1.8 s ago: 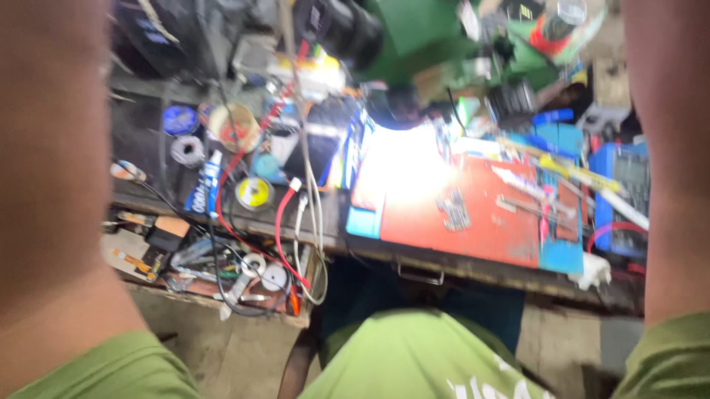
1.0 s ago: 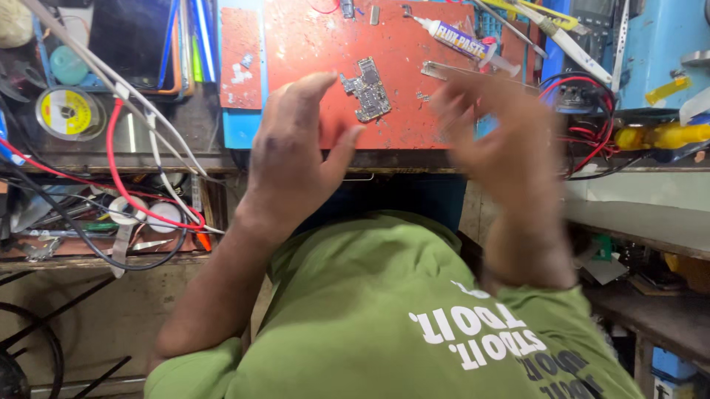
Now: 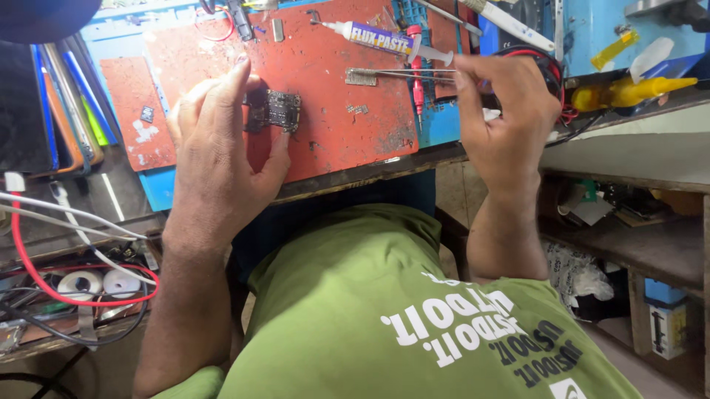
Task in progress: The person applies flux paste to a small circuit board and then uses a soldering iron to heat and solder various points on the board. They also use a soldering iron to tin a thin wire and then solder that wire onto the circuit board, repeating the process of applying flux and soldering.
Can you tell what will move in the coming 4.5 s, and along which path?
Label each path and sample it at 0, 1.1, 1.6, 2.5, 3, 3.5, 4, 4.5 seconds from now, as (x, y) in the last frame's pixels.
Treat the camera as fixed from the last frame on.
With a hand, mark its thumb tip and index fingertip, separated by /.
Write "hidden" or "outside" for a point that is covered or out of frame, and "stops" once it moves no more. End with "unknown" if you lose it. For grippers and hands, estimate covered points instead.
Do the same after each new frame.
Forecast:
small dark circuit board: (273, 110) (291, 106) (293, 110) (289, 119) (275, 111) stops
flux paste syringe: (385, 41) (369, 113) (368, 118) (427, 92) (416, 70) (429, 31) stops
left hand: (281, 139)/(242, 59) (276, 140)/(207, 73) (284, 143)/(217, 72) (284, 152)/(221, 74) (13, 264)/outside outside (183, 326)/(176, 313) (309, 308)/(308, 277)
right hand: (456, 72)/(459, 61) (400, 115)/(412, 106) (403, 117)/(410, 113) (460, 98)/(466, 90) (456, 110)/(453, 104) (410, 142)/(417, 141) (302, 240)/(305, 227) (467, 183)/(450, 125)

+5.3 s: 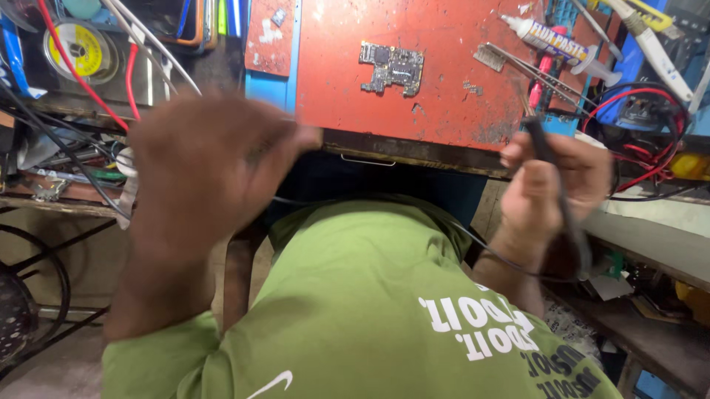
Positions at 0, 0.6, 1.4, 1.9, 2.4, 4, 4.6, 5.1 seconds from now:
small dark circuit board: (392, 68) (392, 68) (392, 68) (392, 68) (392, 68) (392, 68) (401, 61) (406, 52)
black-handled soldering iron: (549, 172) (486, 161) (534, 181) (565, 194) (707, 118) (452, 77) (541, 122) (504, 141)
right hand: (551, 160)/(559, 141) (473, 150)/(487, 134) (476, 153)/(491, 131) (606, 169)/(597, 141) outside (404, 95)/(440, 54) (533, 121)/(538, 92) (459, 105)/(472, 93)

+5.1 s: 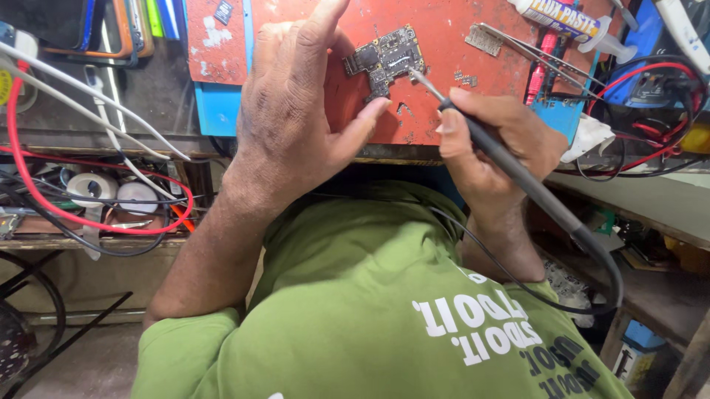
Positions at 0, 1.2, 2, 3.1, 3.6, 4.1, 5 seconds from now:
small dark circuit board: (386, 61) (378, 42) (372, 43) (380, 42) (381, 47) (379, 46) (386, 45)
black-handled soldering iron: (501, 157) (487, 150) (486, 150) (496, 150) (504, 150) stops
right hand: (451, 115)/(466, 100) (432, 99)/(445, 86) (429, 98)/(444, 85) (441, 93)/(455, 79) (449, 92)/(462, 84) stops

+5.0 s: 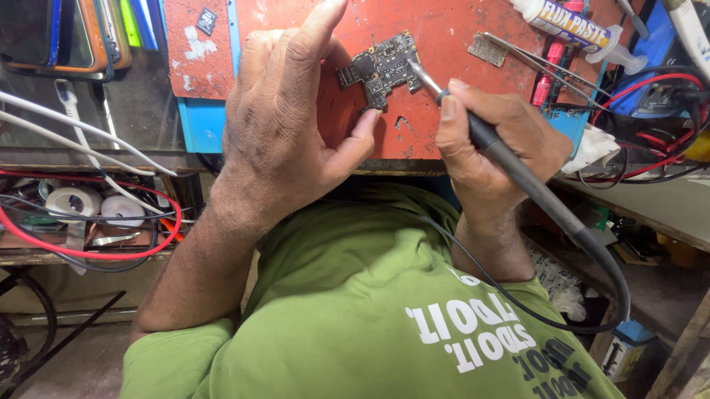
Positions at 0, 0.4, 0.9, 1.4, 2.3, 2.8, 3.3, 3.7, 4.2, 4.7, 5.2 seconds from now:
black-handled soldering iron: (505, 157) (510, 156) (510, 157) (508, 160) (488, 164) (489, 164) (507, 165) (496, 161) (491, 160) (491, 159) (495, 162)
right hand: (450, 94)/(463, 86) (452, 92)/(464, 83) (458, 98)/(469, 89) (452, 102)/(463, 93) (432, 108)/(447, 98) (429, 110)/(446, 99) (447, 110)/(464, 103) (437, 105)/(453, 102) stops

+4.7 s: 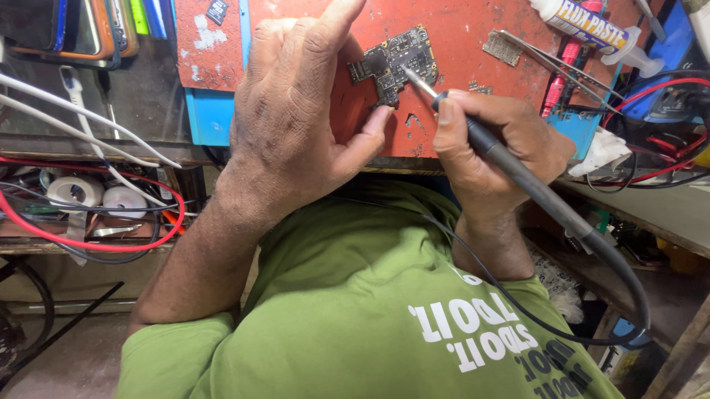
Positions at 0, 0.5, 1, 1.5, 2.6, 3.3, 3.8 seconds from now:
black-handled soldering iron: (505, 160) (510, 163) (503, 165) (511, 160) (517, 159) (524, 157) (529, 155)
right hand: (448, 100)/(464, 98) (450, 104)/(467, 102) (447, 104)/(464, 102) (450, 103)/(468, 100) (463, 98)/(475, 100) (471, 90)/(483, 94) (474, 89)/(486, 92)

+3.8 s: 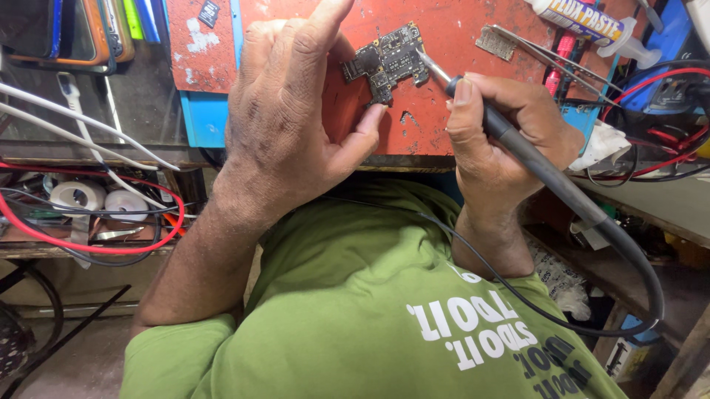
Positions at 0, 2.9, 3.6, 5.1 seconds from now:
small dark circuit board: (387, 60) (373, 45) stops
black-handled soldering iron: (521, 149) (489, 145) (324, 115) (443, 162)
round teal solder wick spool: hidden outside (191, 120) (310, 173)
left hand: (362, 111)/(336, 4) outside (158, 91)/(169, 80) (353, 176)/(357, 146)
right hand: (464, 84)/(478, 87) (471, 111)/(472, 98) (260, 126)/(285, 66) (370, 166)/(432, 127)

